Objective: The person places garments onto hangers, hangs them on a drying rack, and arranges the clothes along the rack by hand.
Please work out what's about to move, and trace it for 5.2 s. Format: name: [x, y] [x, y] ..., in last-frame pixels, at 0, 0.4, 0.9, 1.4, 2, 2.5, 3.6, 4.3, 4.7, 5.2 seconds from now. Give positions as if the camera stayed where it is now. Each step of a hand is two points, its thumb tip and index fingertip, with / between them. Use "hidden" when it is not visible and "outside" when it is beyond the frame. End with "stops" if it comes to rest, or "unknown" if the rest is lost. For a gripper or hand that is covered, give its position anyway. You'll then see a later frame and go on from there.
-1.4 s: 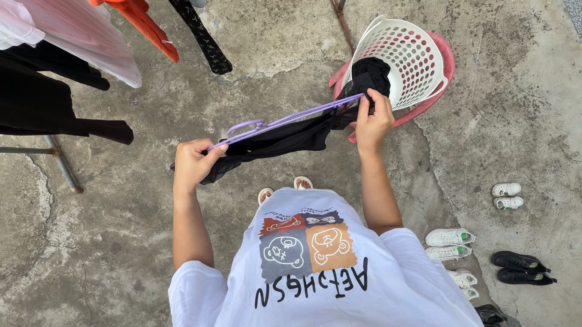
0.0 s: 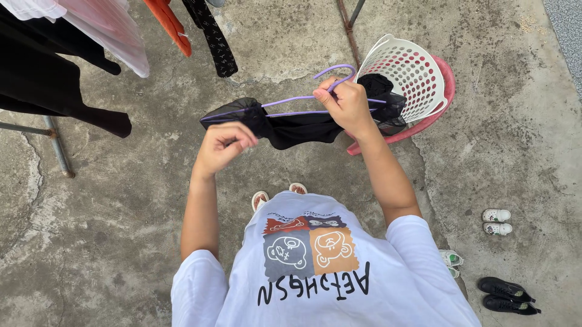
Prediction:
purple plastic hanger: [305, 105] [300, 106] [307, 101] [316, 116] [313, 120] [315, 94] [288, 122] [293, 124] [295, 114] [296, 109]
black top with sheer sleeves: [300, 129] [297, 124] [301, 135] [314, 127] [305, 138] [307, 133] [303, 149] [308, 144] [317, 135] [317, 138]
left hand: [247, 143]/[252, 144] [261, 134]/[258, 122] [264, 137]/[265, 128] [233, 124]/[243, 122] [256, 154]/[254, 152] [243, 154]/[241, 151] [284, 161]/[288, 152] [266, 137]/[264, 135] [285, 156]/[288, 143] [294, 152]/[299, 138]
right hand: [315, 92]/[321, 92] [311, 91]/[317, 93] [321, 84]/[325, 87] [331, 94]/[336, 96] [324, 99]/[329, 103] [333, 85]/[337, 85] [302, 128]/[297, 121] [317, 126]/[315, 123] [315, 117]/[316, 116] [321, 114]/[319, 114]

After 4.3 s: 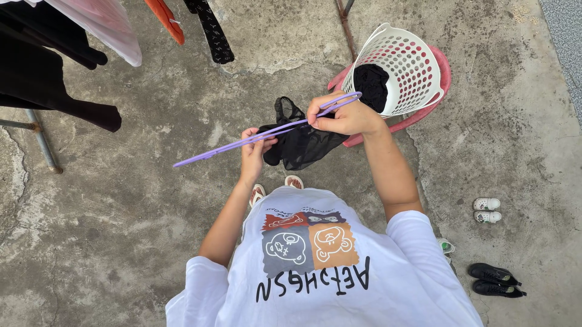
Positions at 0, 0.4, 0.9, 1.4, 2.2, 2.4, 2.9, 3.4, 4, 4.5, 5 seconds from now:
purple plastic hanger: [291, 124] [293, 114] [295, 109] [302, 99] [295, 106] [294, 105] [300, 105] [298, 107] [295, 119] [301, 121] [307, 110]
black top with sheer sleeves: [305, 144] [316, 136] [314, 137] [318, 136] [312, 135] [310, 133] [315, 131] [311, 132] [296, 142] [303, 143] [317, 136]
left hand: [261, 135]/[259, 134] [280, 154]/[283, 141] [290, 151]/[294, 137] [302, 159]/[306, 157] [292, 154]/[290, 150] [295, 151]/[297, 141] [282, 149]/[285, 142] [271, 137]/[273, 137] [211, 119]/[212, 120] [227, 123]/[226, 119] [280, 143]/[277, 132]
right hand: [316, 126]/[314, 123] [314, 117]/[315, 116] [320, 114]/[318, 114] [330, 112]/[321, 114] [321, 129]/[317, 123] [321, 127]/[316, 122] [326, 127]/[322, 120] [325, 128]/[321, 121] [317, 135]/[311, 129] [325, 134]/[320, 129] [318, 127]/[314, 121]

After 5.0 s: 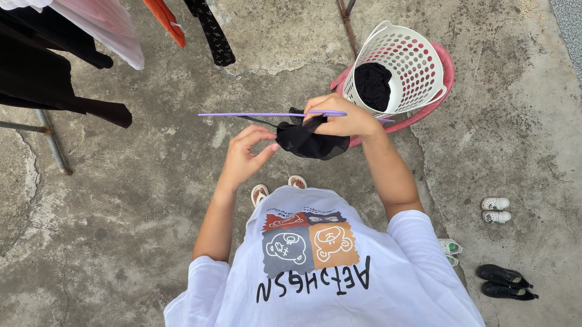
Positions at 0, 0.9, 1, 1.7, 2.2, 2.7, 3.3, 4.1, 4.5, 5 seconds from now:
purple plastic hanger: [300, 114] [288, 96] [285, 99] [272, 116] [289, 99] [302, 108] [297, 124] [291, 124] [291, 121] [293, 118]
black top with sheer sleeves: [311, 140] [288, 137] [287, 136] [295, 155] [282, 134] [278, 140] [277, 139] [280, 147] [263, 143] [272, 136]
left hand: [275, 148]/[272, 137] [228, 144]/[227, 142] [230, 142]/[226, 136] [281, 135]/[278, 121] [228, 156]/[243, 149] [200, 138]/[201, 139] [210, 145]/[216, 135] [226, 149]/[223, 135] [183, 131]/[185, 129] [229, 124]/[217, 131]
right hand: [312, 131]/[307, 126] [310, 110]/[303, 105] [307, 110]/[302, 105] [287, 117]/[282, 106] [309, 101]/[306, 96] [318, 108]/[314, 106] [312, 122]/[308, 120] [307, 122]/[302, 119] [310, 116]/[305, 115] [305, 116]/[300, 113]

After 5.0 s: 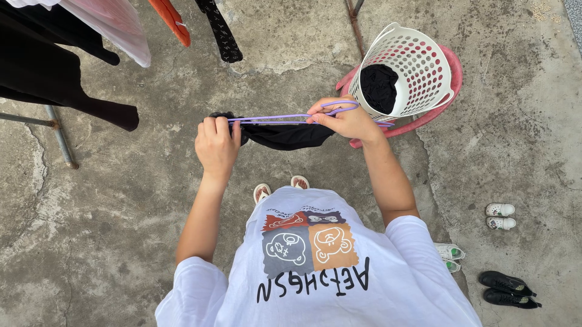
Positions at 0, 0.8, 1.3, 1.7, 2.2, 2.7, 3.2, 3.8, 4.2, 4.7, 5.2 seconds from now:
purple plastic hanger: [302, 119] [297, 121] [300, 126] [300, 124] [286, 120] [249, 127] [246, 140] [244, 136] [237, 127] [237, 119] [262, 116]
black top with sheer sleeves: [280, 135] [279, 137] [283, 146] [285, 138] [271, 144] [244, 132] [249, 153] [253, 144] [254, 140] [251, 135] [266, 134]
left hand: [237, 121]/[225, 127] [230, 125]/[231, 121] [247, 128]/[250, 113] [234, 137]/[230, 118] [268, 120]/[256, 123] [231, 127]/[207, 132] [227, 135]/[200, 138] [222, 132]/[197, 136] [212, 126]/[189, 134] [210, 121]/[187, 134] [237, 119]/[215, 133]
right hand: [314, 118]/[309, 115] [303, 122]/[300, 120] [305, 125]/[302, 123] [310, 122]/[307, 119] [311, 115]/[311, 100] [341, 100]/[339, 99] [291, 142]/[284, 139] [319, 148]/[319, 139] [336, 127]/[334, 124] [342, 122]/[336, 109] [342, 111]/[340, 92]

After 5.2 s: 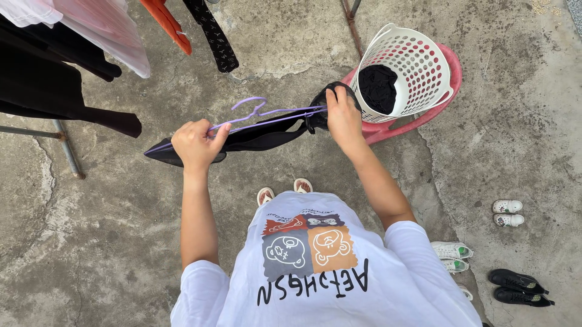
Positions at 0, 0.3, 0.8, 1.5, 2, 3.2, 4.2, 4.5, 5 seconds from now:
purple plastic hanger: [253, 119] [255, 114] [270, 122] [281, 119] [269, 141] outside outside outside outside
black top with sheer sleeves: [259, 136] [259, 137] [271, 141] [272, 135] [266, 160] [35, 80] outside outside outside
left hand: [228, 123]/[209, 139] [231, 119]/[213, 133] [242, 122]/[226, 129] [227, 137]/[220, 119] [240, 126]/[237, 123] outside outside outside outside
right hand: [333, 109]/[330, 90] [315, 109]/[320, 89] [296, 118]/[299, 112] [309, 119]/[314, 116] [292, 151]/[284, 139] [17, 36]/[6, 15] outside outside outside

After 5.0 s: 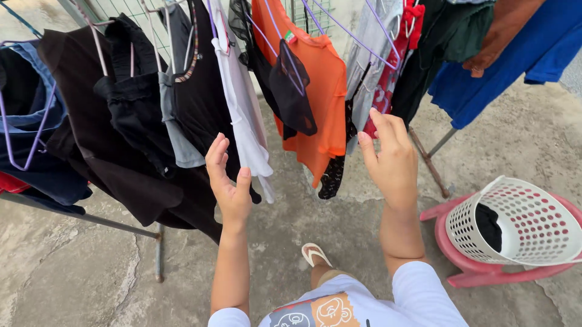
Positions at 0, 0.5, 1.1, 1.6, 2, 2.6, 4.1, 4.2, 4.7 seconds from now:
black camisole with thin straps: [487, 227] [487, 227] [487, 227] [487, 227] [446, 228] [454, 228] [509, 245] [506, 244] [495, 269]
left hand: [248, 166]/[225, 140] [402, 238]/[391, 208] [497, 284]/[493, 252] [494, 251]/[491, 234] [493, 240]/[489, 230] [501, 237]/[502, 218] [573, 173]/[576, 177] [566, 175]/[567, 176] [527, 240]/[522, 234]
right hand: [362, 135]/[372, 114] [484, 258]/[516, 234] [534, 320]/[560, 305] [520, 258]/[519, 257] [500, 247]/[499, 248] [540, 234]/[546, 237] outside outside outside

